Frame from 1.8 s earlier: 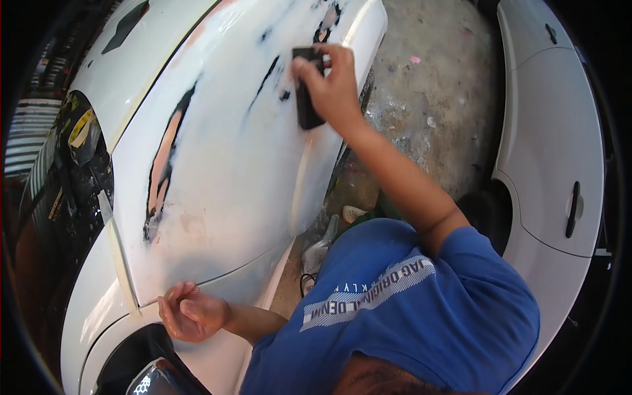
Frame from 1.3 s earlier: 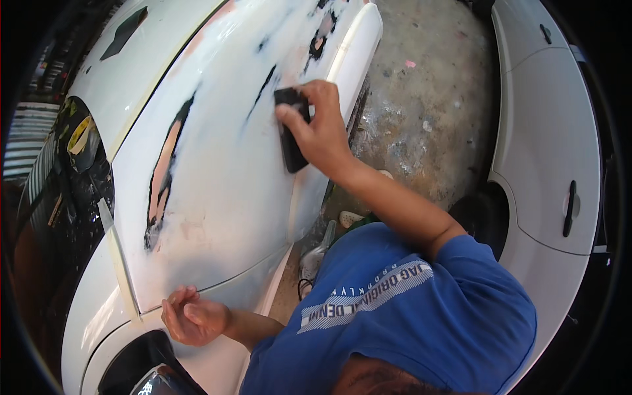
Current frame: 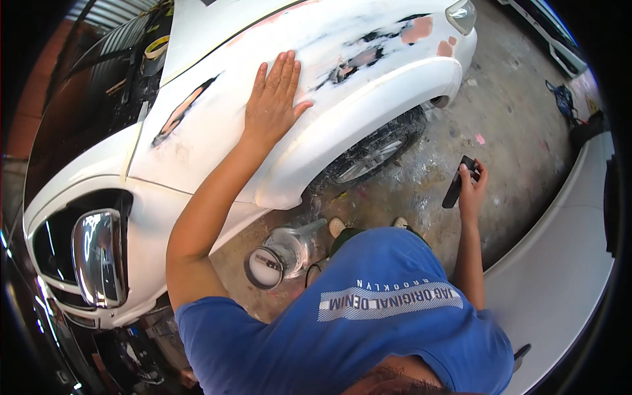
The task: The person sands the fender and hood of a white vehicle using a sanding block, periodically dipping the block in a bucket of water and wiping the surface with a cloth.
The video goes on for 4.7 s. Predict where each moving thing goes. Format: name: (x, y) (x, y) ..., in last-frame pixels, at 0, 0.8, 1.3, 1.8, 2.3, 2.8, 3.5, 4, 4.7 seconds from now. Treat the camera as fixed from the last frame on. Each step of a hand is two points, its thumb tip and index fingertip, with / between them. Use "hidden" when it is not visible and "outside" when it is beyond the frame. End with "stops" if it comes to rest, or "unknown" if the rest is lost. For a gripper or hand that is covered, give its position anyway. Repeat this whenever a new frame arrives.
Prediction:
black sanding block: (457, 184) (462, 187) (345, 203) (271, 274) (291, 275) (272, 284) (406, 195) (469, 158) (481, 195)
worn folded sandpaper piece: (467, 168) (466, 169) (338, 198) (410, 230) (429, 273) (423, 240) (407, 174) (456, 150) (480, 183)
right hand: (463, 166)/(472, 160) (459, 172)/(467, 160) (350, 215)/(347, 196) (407, 236)/(409, 227) (426, 281)/(433, 278) (383, 245)/(386, 234) (416, 177)/(412, 172) (457, 172)/(471, 141) (477, 186)/(486, 178)

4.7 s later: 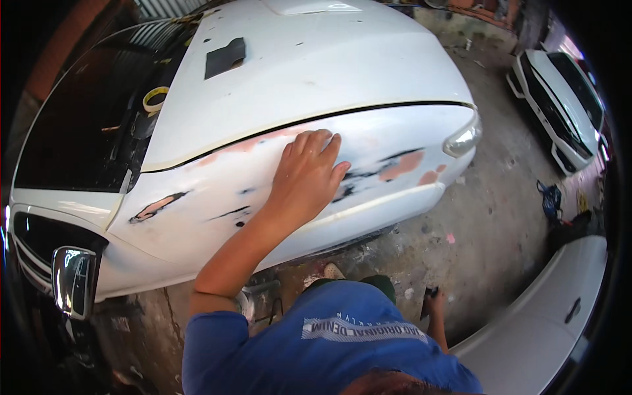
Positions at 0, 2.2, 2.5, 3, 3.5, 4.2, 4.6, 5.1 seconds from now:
black sanding block: (428, 303) hidden (439, 272) (446, 259) (395, 179) (376, 177) (379, 181) (408, 175)
worn folded sandpaper piece: (431, 292) hidden (435, 262) (456, 248) (414, 162) (397, 160) (399, 162) (428, 159)
left hand: (347, 168)/(338, 141) (297, 153)/(295, 147) (276, 157)/(283, 141) (197, 171)/(199, 160) (150, 218)/(144, 203) (162, 223)/(143, 208) (168, 225)/(148, 209) (169, 225)/(149, 208)
right hand: (426, 296)/(438, 288) (434, 259)/(434, 260) (433, 262)/(435, 262) (453, 248)/(456, 249) (407, 162)/(417, 163) (396, 159)/(405, 165) (401, 160)/(413, 164) (418, 158)/(425, 162)

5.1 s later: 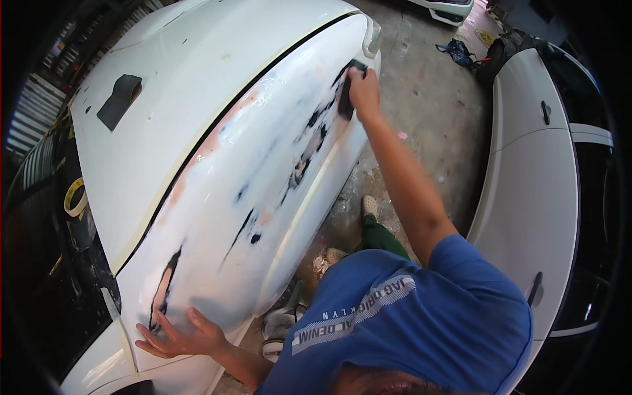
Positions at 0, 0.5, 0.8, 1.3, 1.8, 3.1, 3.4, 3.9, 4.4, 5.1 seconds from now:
black sanding block: (349, 94) (349, 117) (295, 229) (323, 210) (328, 156) (339, 211) (341, 208) (340, 225) (310, 235) (228, 226)
worn folded sandpaper piece: (357, 69) (345, 89) (274, 190) (316, 119) (279, 115) (228, 146) (280, 82) (180, 221) (199, 187) (352, 80)
left hand: (187, 310)/(154, 313) (229, 329)/(191, 321) (295, 227)/(246, 204) (299, 201)/(284, 181) (286, 145)/(288, 134) (304, 206)/(298, 195) (310, 201)/(305, 191) (308, 221)/(306, 211) (269, 241)/(253, 220) (188, 218)/(168, 205)
right hand: (349, 73)/(354, 75) (362, 86)/(346, 83) (294, 172)/(277, 161) (311, 105)/(301, 102) (292, 120)/(264, 128) (242, 141)/(221, 137) (292, 91)/(264, 80) (193, 214)/(175, 208) (215, 176)/(200, 173) (346, 78)/(332, 87)

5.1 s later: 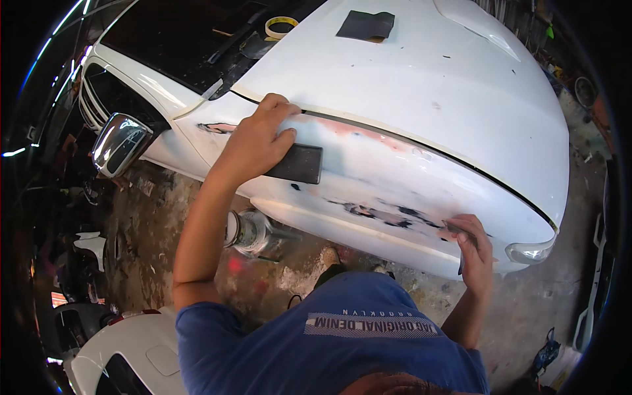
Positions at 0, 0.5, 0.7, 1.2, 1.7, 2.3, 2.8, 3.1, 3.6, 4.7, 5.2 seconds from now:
black sanding block: (295, 164) (368, 190) (403, 207) (408, 194) (367, 179) (400, 218) (362, 201) (284, 226) (260, 245) (345, 321) (373, 346)
worn folded sandpaper piece: (460, 242) (472, 257) (476, 260) (479, 266) (477, 264) (462, 213) (421, 170) (426, 168) (357, 211) (372, 280) (359, 315)
left hand: (290, 133)/(296, 114) (363, 155)/(365, 132) (400, 172)/(399, 145) (405, 157)/(406, 145) (361, 142)/(364, 129) (398, 184)/(399, 148) (358, 169)/(373, 139) (286, 188)/(302, 168) (271, 219)/(284, 200) (356, 283)/(355, 293) (348, 313)/(353, 310)
right hand: (459, 235)/(450, 223) (467, 249)/(456, 234) (472, 249)/(462, 236) (477, 256)/(469, 241) (476, 254)/(467, 240) (455, 221)/(462, 194) (418, 183)/(430, 154) (421, 177)/(431, 152) (353, 212)/(361, 196) (332, 332)/(352, 308) (378, 342)/(379, 332)

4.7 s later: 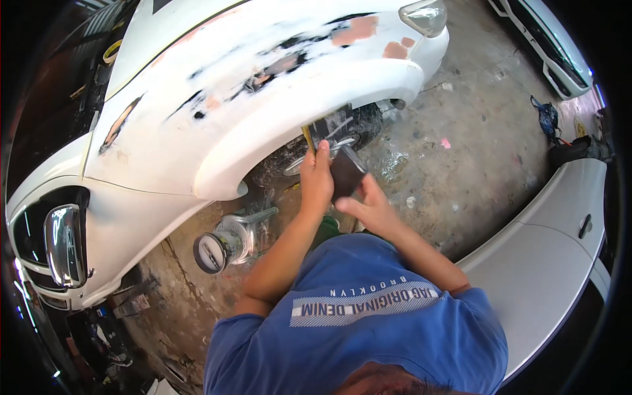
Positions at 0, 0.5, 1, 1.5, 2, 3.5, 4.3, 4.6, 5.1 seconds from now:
black sanding block: (346, 174) (396, 177) (392, 183) (374, 187) (342, 194) (375, 268) (387, 258) (377, 242) (393, 230)
worn folded sandpaper piece: (330, 127) (354, 166) (360, 166) (328, 187) (320, 208) (378, 260) (384, 248) (371, 231) (388, 219)
left hand: (320, 141)/(331, 154) (343, 172)/(346, 169) (348, 185)/(341, 168) (313, 190)/(332, 174) (314, 204)/(319, 187) (233, 242)/(237, 243) (198, 266)/(205, 256) (209, 268)/(210, 260) (204, 252)/(210, 242)
right hand: (345, 191)/(340, 162) (395, 166)/(387, 161) (387, 184)/(380, 170) (364, 189)/(368, 169) (337, 200)/(338, 174) (372, 269)/(382, 266) (373, 248)/(383, 244) (368, 236)/(377, 231) (386, 223)/(394, 220)

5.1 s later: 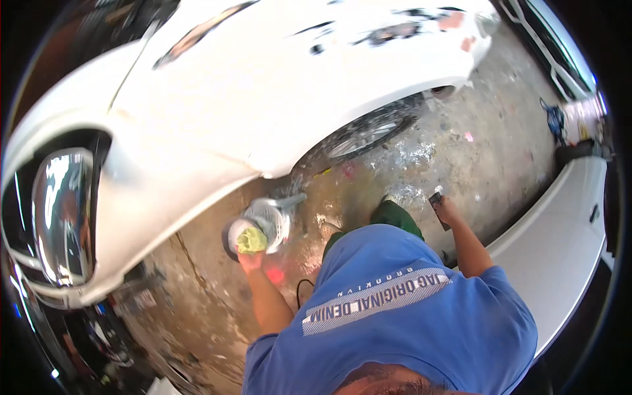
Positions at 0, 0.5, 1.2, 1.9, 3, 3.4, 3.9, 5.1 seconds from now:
black sanding block: (440, 211) (447, 195) (444, 34) (456, 36) (455, 30) (457, 34) (445, 39) (437, 44)
worn folded sandpaper piece: (436, 200) (449, 183) (459, 27) (469, 30) (468, 24) (470, 27) (459, 29) (453, 36)
yellow-green cloth: (251, 240) (415, 116) (444, 5) (451, 2) outside outside stops
left hand: (236, 241)/(245, 228) (412, 107)/(405, 96) outside outside outside outside outside outside
right hand: (435, 204)/(440, 201) (447, 186)/(449, 186) (454, 23)/(453, 32) (457, 23)/(463, 32) (461, 18)/(458, 25) (461, 24)/(465, 33) (456, 24)/(461, 32) (448, 32)/(451, 38)

